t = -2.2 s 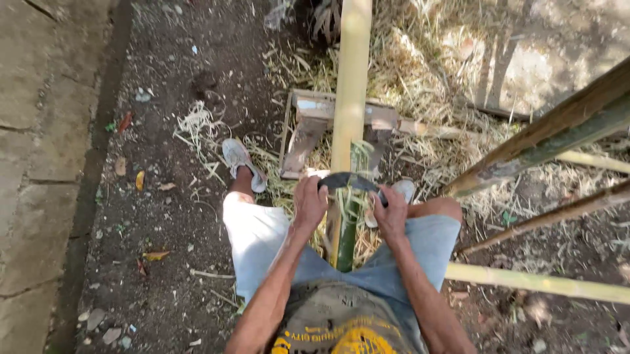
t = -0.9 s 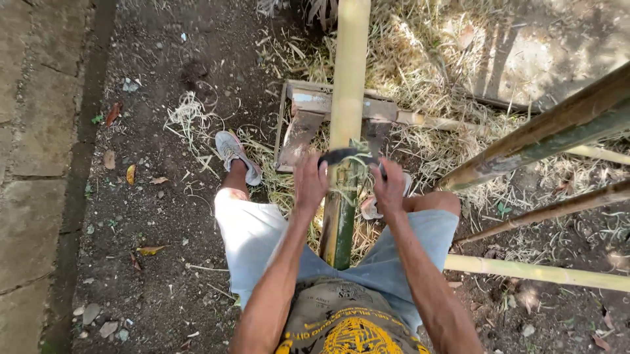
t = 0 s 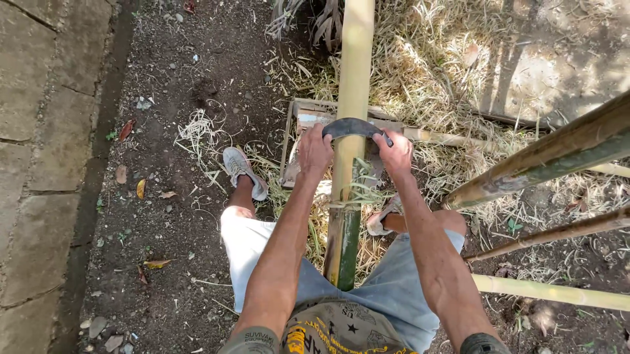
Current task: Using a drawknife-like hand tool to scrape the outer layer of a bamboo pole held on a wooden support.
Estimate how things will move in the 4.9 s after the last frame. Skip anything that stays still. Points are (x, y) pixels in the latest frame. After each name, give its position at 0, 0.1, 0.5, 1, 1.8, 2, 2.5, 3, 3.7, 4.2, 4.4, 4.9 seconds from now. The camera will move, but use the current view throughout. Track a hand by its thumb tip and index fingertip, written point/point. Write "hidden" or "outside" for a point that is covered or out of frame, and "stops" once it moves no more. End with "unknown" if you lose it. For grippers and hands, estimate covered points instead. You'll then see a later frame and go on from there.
curved sickle blade: (355, 126) (357, 127) (357, 171) (357, 170) (357, 147) (357, 179) (361, 160) (359, 121) (363, 194) (334, 184) (329, 190) (337, 181)
left hand: (328, 136)/(324, 133) (329, 135)/(325, 131) (327, 173)/(326, 171) (326, 175)/(323, 168) (333, 152)/(331, 148) (329, 188)/(329, 188) (332, 168)/(330, 166) (334, 126)/(332, 121) (340, 199)/(334, 190) (364, 255)/(331, 237) (355, 260)/(334, 241) (313, 227)/(309, 219)
right hand: (376, 136)/(381, 130) (376, 139)/(383, 134) (377, 184)/(383, 179) (376, 181)/(386, 170) (377, 161)/(378, 163) (375, 194)/(380, 189) (380, 171)/(387, 164) (375, 138)/(381, 133) (381, 210)/(389, 204) (363, 194)/(367, 186) (363, 204)/(367, 200) (366, 192)/(373, 188)

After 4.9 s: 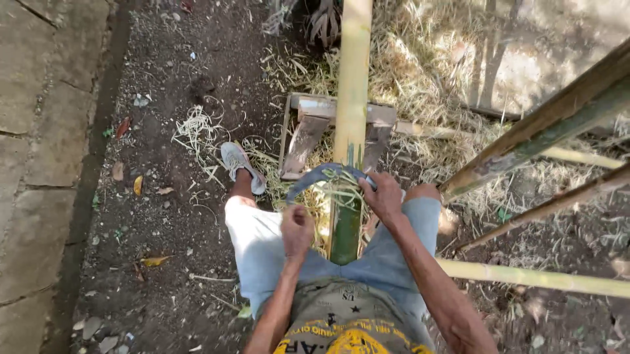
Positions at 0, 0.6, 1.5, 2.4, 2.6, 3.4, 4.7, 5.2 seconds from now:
curved sickle blade: (333, 170) (341, 119) (338, 152) (341, 178) (342, 162) (340, 176) (345, 178) (348, 126)
left hand: (309, 216)/(306, 208) (318, 135)/(315, 126) (313, 167)/(313, 157) (317, 187)/(312, 176) (317, 176)/(320, 172) (314, 182)/(311, 170) (320, 193)/(315, 182) (325, 135)/(322, 123)
right hand: (361, 181)/(367, 177) (359, 123)/(368, 117) (361, 158)/(371, 156) (363, 188)/(373, 182) (366, 170)/(373, 164) (363, 186)/(373, 177) (367, 190)/(375, 185) (369, 137)/(372, 131)

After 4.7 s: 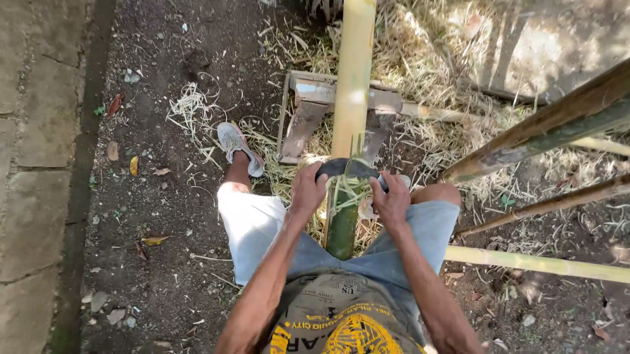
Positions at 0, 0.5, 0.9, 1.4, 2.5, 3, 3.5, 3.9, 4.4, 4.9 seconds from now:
curved sickle blade: (349, 166) (354, 112) (350, 151) (351, 127) (352, 142) (358, 126) (356, 168) (362, 110) (359, 165) (358, 170)
bunch of green bamboo shavings: hidden hidden hidden hidden hidden hidden hidden (354, 186) (354, 186) (358, 172)
left hand: (323, 182)/(319, 170) (329, 121)/(327, 108) (325, 158)/(323, 146) (327, 134)/(324, 122) (326, 147)/(325, 141) (330, 134)/(331, 124) (329, 170)/(327, 157) (336, 114)/(336, 102) (329, 170)/(327, 156) (353, 173)/(357, 148)
right hand: (372, 179)/(380, 174) (376, 123)/(379, 117) (373, 165)/(380, 160) (376, 139)/(382, 132) (375, 151)/(383, 147) (377, 138)/(382, 138) (376, 178)/(382, 173) (377, 123)/(380, 124) (373, 176)/(380, 174) (376, 193)/(387, 189)

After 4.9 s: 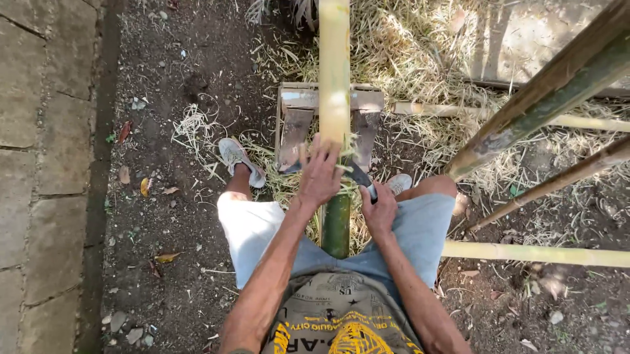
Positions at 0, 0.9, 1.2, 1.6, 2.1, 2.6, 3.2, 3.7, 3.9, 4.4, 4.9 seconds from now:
curved sickle blade: (344, 167) (392, 131) (397, 134) (397, 136) (395, 136) (397, 139) (364, 180) (391, 124) (411, 107) (363, 128) (338, 121)
thick, partly scraped bamboo pole: (335, 127) (335, 127) (335, 127) (335, 127) (335, 127) (335, 127) (335, 127) (335, 127) (334, 128) (334, 128) (326, 138)
bunch of green bamboo shavings: (340, 167) (334, 180) (342, 183) (369, 220) (277, 177) (185, 137) hidden hidden hidden hidden hidden
left hand: (339, 170)/(339, 145) (333, 173)/(333, 170) (335, 179)/(329, 183) (356, 221)/(355, 205) (252, 171)/(259, 169) (139, 122)/(142, 118) (339, 187)/(336, 172) (310, 169)/(306, 162) (332, 193)/(302, 178) (337, 220)/(340, 207) (275, 168)/(280, 169)
right hand: (363, 187)/(374, 183) (396, 176)/(387, 186) (400, 179)/(391, 191) (398, 181)/(388, 190) (396, 182)/(386, 193) (396, 183)/(389, 194) (356, 177)/(356, 182) (379, 164)/(380, 179) (399, 151)/(406, 157) (372, 161)/(378, 173) (366, 143)/(376, 149)

